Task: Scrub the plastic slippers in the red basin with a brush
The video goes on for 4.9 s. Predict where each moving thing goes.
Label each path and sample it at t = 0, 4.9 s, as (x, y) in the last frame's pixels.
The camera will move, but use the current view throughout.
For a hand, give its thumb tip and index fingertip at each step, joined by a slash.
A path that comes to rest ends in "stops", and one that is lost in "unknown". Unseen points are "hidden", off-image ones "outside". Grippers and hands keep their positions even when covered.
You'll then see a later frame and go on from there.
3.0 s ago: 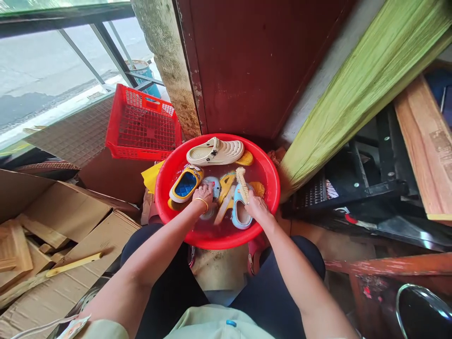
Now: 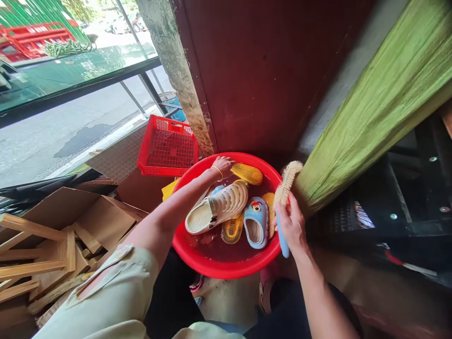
scrub brush with blue handle: (285, 193) (257, 188)
plain yellow slipper: (247, 173) (211, 181)
left hand: (233, 174)/(237, 166) (212, 186)/(213, 177)
right hand: (279, 203)/(284, 192) (233, 202)/(231, 193)

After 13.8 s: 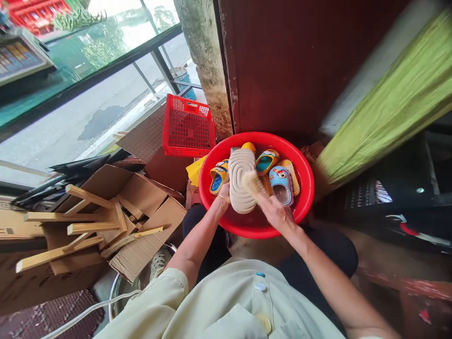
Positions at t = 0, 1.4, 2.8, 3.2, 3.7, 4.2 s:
scrub brush with blue handle: (256, 186) (267, 180) (283, 168) (275, 172) (264, 178) (269, 167)
cream clog: (242, 180) (281, 191) (275, 153) (271, 164) stops
left hand: (238, 179)/(243, 178) (260, 190)/(259, 187) (247, 160)/(239, 154) (258, 204)/(256, 186) (249, 199)/(250, 181) (245, 186)/(249, 178)
right hand: (265, 204)/(259, 194) (272, 196)/(267, 186) (284, 181)/(283, 172) (277, 186)/(276, 177) (270, 194)/(266, 186) (273, 187)/(270, 178)

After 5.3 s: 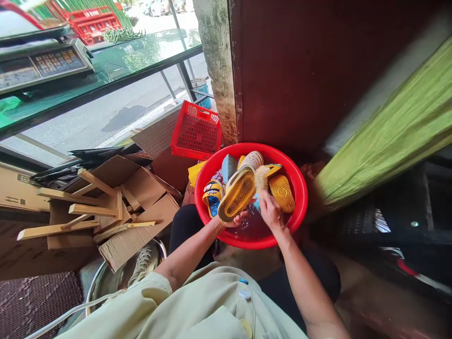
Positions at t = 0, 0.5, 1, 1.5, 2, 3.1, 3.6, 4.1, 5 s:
scrub brush with blue handle: (262, 184) (273, 181) (272, 183) (266, 189) (264, 189) (253, 199) (253, 199) (254, 198) (262, 200)
yellow slipper with blue insole: (213, 195) (213, 195) (213, 195) (212, 196) (213, 192) (244, 201) (253, 208) (249, 208) hidden
yellow slipper with blue insole: (237, 195) (236, 184) (235, 174) stops
right hand: (260, 201)/(259, 192) (272, 195)/(273, 186) (271, 197)/(272, 187) (267, 201)/(268, 191) (266, 201)/(267, 191) (255, 214)/(253, 202) unknown

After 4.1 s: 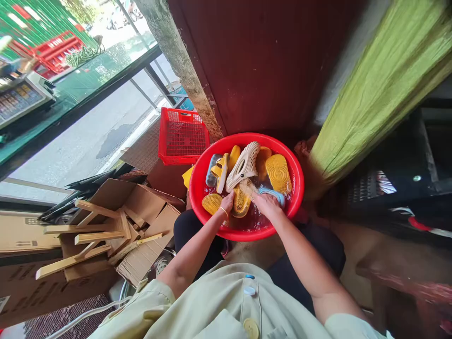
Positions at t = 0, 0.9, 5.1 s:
scrub brush with blue handle: (249, 189) (257, 188) (264, 182)
yellow slipper with blue insole: (242, 201) hidden (227, 174)
light blue cartoon slipper: (273, 197) (273, 197) (234, 191)
right hand: (256, 199)/(252, 193) (261, 198)/(259, 192) (262, 189)/(261, 182)

